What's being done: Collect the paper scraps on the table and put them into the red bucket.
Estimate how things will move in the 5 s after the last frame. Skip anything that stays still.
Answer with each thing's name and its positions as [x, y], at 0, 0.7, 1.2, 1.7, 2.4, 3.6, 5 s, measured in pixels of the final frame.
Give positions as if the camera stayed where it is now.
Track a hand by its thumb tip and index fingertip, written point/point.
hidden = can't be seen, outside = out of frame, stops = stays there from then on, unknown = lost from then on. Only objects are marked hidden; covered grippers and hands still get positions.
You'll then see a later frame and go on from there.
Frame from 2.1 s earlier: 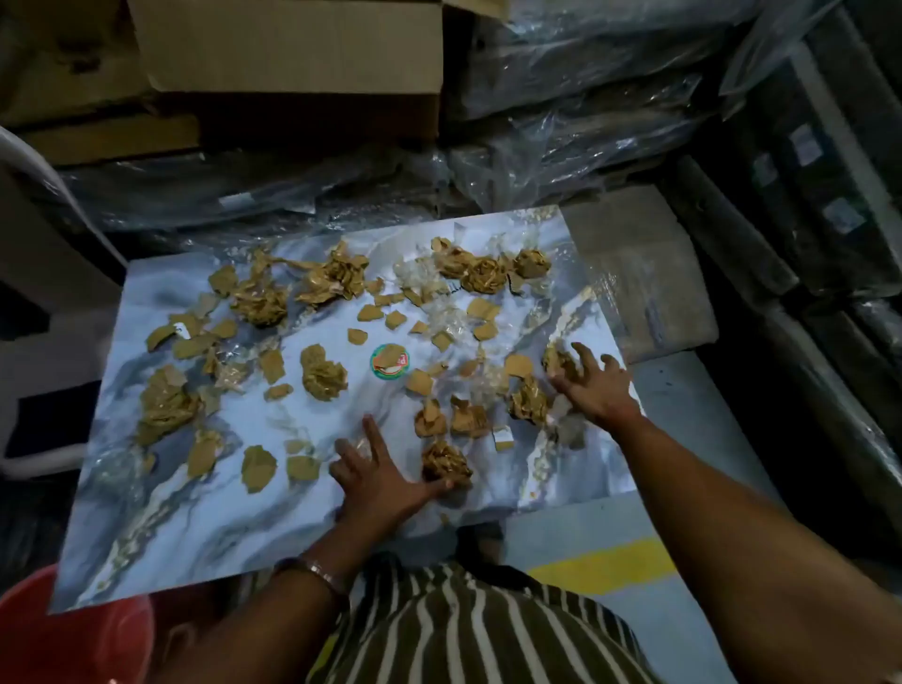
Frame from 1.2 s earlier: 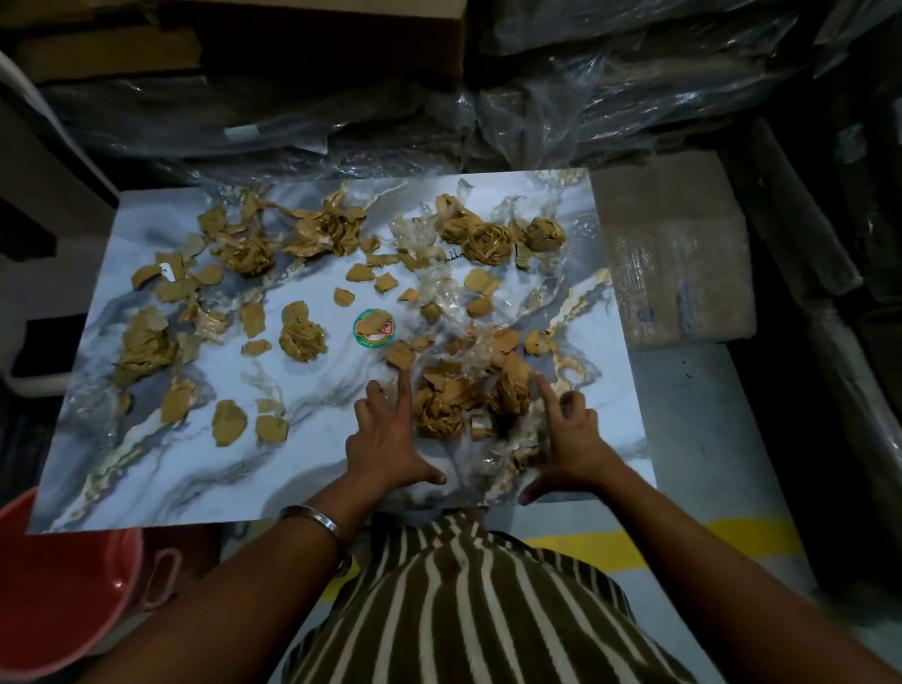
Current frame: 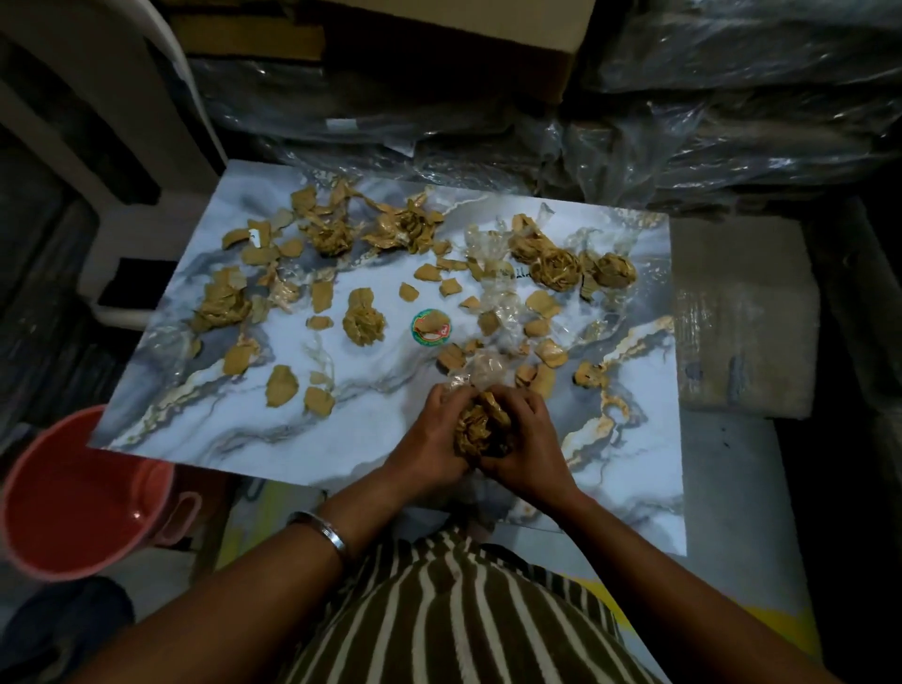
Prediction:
bunch of crumpled brown paper and clear film: [481, 423] [306, 417] [116, 480] [138, 495] stops
wad of brown paper scraps and clear film: [362, 319] [362, 319] [362, 319] [362, 319] [362, 319] [357, 321] [308, 390]
left hand: [476, 457]/[479, 388] [221, 468]/[191, 404] outside [61, 528]/[10, 534] outside [272, 371]/[253, 288] [309, 404]/[307, 360]
right hand: [472, 461]/[485, 396] [215, 470]/[193, 411] outside [57, 513]/[56, 469] [10, 475]/outside [367, 330]/[413, 289] [294, 409]/[298, 375]

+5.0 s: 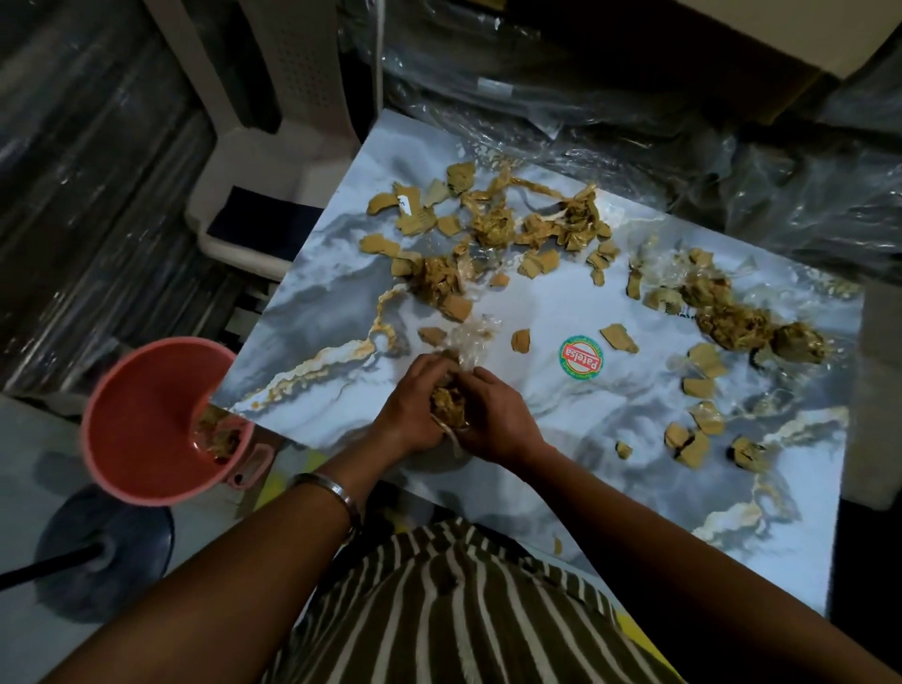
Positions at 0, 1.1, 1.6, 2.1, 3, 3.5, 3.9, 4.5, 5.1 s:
wad of brown paper scraps and clear film: [450, 402] [109, 422] [209, 436] [212, 423] stops
bunch of crumpled brown tape and cardboard scraps: [493, 240] [493, 240] [493, 240] [493, 240] [493, 240] [490, 237] [465, 246] [451, 276] [457, 306]
left hand: [455, 420]/[459, 372] [104, 439]/[74, 400] [213, 453]/[173, 425] [158, 445]/[71, 403] [394, 325]/[360, 203] [421, 280]/[389, 174] [438, 284]/[440, 185] [453, 340]/[437, 217] [464, 342]/[450, 293]
right hand: [443, 425]/[448, 386] [88, 440]/[75, 411] unknown

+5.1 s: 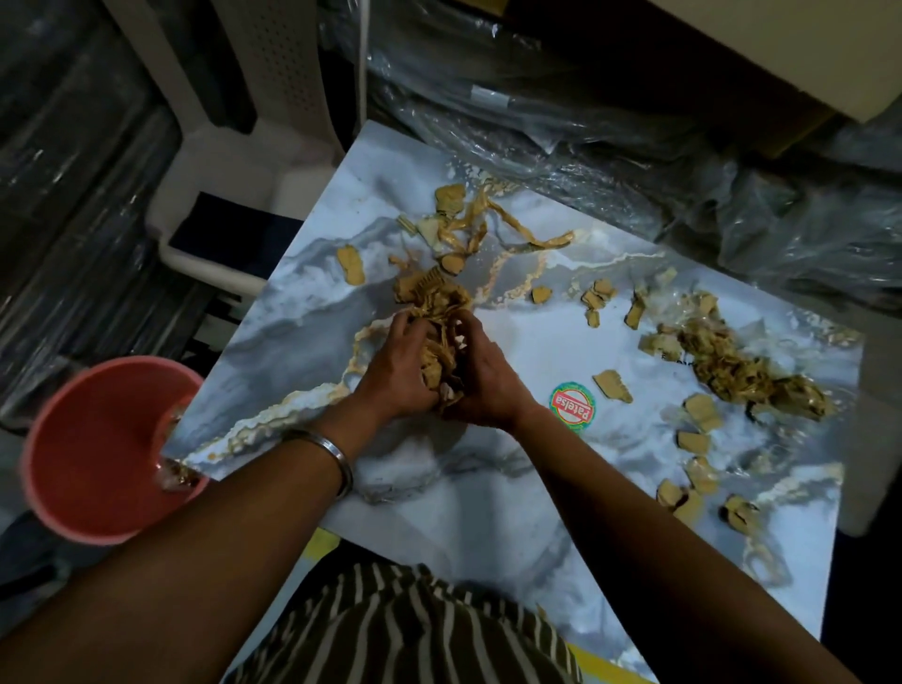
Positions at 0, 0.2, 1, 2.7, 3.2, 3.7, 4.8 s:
bunch of crumpled brown tape and cardboard scraps: [441, 346] [448, 356] [262, 419] [66, 461] [60, 481] [48, 517] hidden
left hand: [447, 391]/[433, 334] [455, 392]/[444, 348] [296, 460]/[279, 416] [128, 482]/[29, 470] [6, 465]/outside [288, 402]/[243, 319] [482, 424]/[464, 348]
right hand: [433, 399]/[461, 310] [440, 399]/[454, 327] [277, 476]/[271, 401] unknown

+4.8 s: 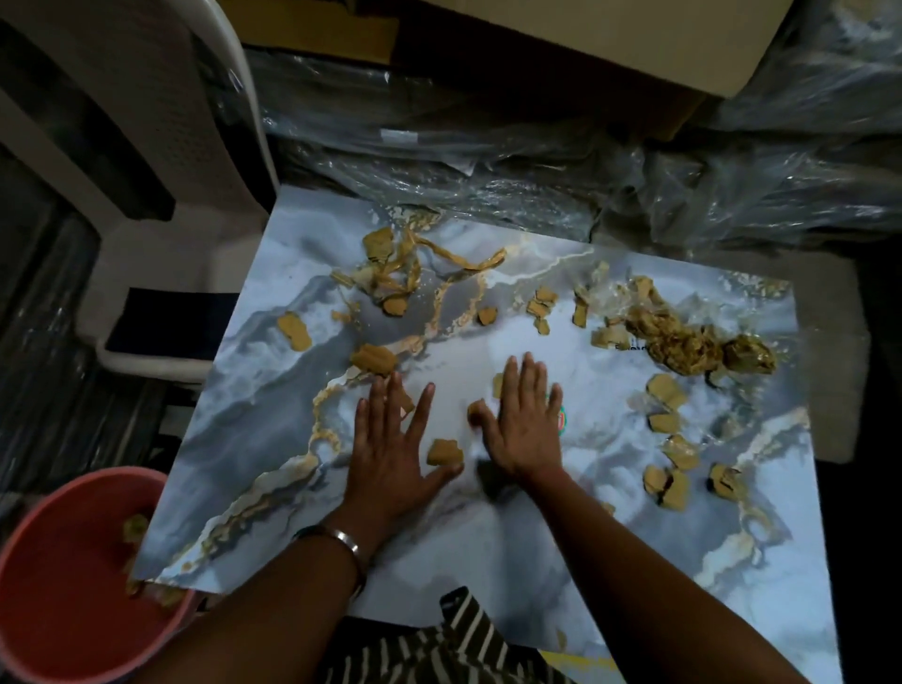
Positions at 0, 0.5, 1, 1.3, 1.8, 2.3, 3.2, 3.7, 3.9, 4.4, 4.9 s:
handful of cardboard bits and a tape strip: [395, 271] [395, 271] [393, 288] [406, 353] [427, 403] [438, 414] [428, 422] [114, 522] outside [34, 590] [11, 608]
left hand: [458, 460]/[424, 388] [342, 334]/[275, 300] [388, 276]/[375, 230] [401, 364]/[393, 303] [402, 444]/[367, 332] [436, 453]/[445, 345] [417, 445]/[418, 439] [109, 540]/[120, 520] outside [13, 611]/outside [7, 640]/outside
right hand: [484, 402]/[515, 363] [493, 290]/[534, 261] [380, 261]/[387, 231] [421, 335]/[411, 309] [495, 410]/[542, 327] [427, 458]/[447, 342] [421, 450]/[429, 430] [113, 552]/[125, 542] outside [50, 600]/[50, 524] [32, 594]/[22, 525]

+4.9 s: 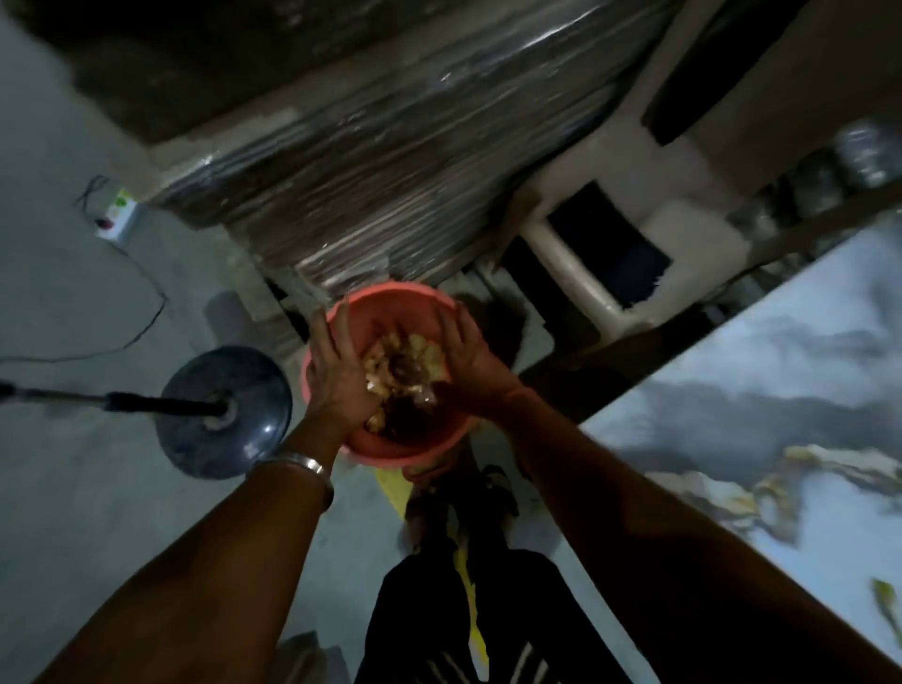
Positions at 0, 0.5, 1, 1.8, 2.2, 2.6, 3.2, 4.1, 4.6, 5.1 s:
clump of crumpled brown tape and clear plastic: outside outside outside outside outside outside outside outside outside [844, 521]
left hand: [378, 386]/[340, 304] [598, 416]/[585, 308] [817, 506]/[806, 425] outside outside outside outside outside outside outside
right hand: [426, 375]/[448, 314] outside outside outside outside outside outside outside outside outside

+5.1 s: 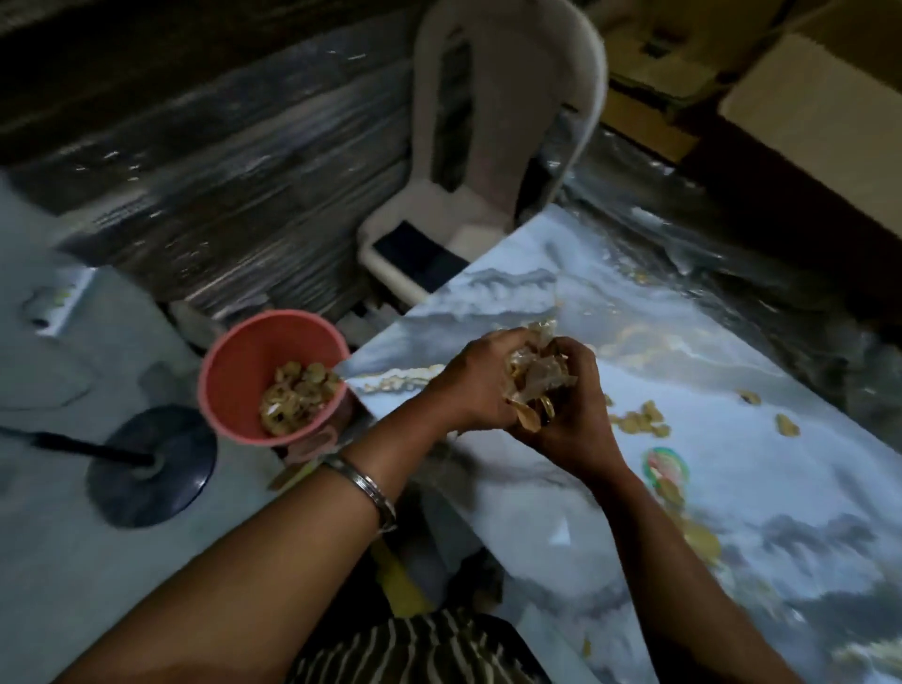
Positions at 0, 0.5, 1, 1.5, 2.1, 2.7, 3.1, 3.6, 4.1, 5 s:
clump of crumpled brown tape and clear plastic: [537, 378] [310, 290] [272, 347] [310, 398] [310, 398] hidden hidden hidden hidden hidden
small pile of flat cardboard scraps: [691, 529] [691, 529] [691, 529] [691, 529] [691, 529] [691, 529] [691, 529] [655, 494] [643, 489] [655, 503]
left hand: [537, 412]/[545, 344] [238, 309]/[237, 257] [242, 324]/[226, 318] [269, 377]/[211, 357] [317, 271]/[255, 204] [528, 380]/[511, 304] [609, 404]/[604, 346] [675, 478]/[672, 431] [599, 426]/[562, 383] [660, 523]/[661, 431]
right hand: [502, 408]/[543, 349] [218, 317]/[240, 252] [255, 340]/[245, 292] [300, 363]/[303, 344] [332, 304]/[354, 257] [747, 595]/[808, 614] [762, 665]/outside [696, 497]/[731, 528] [818, 489]/[847, 510] [741, 505]/[720, 491]

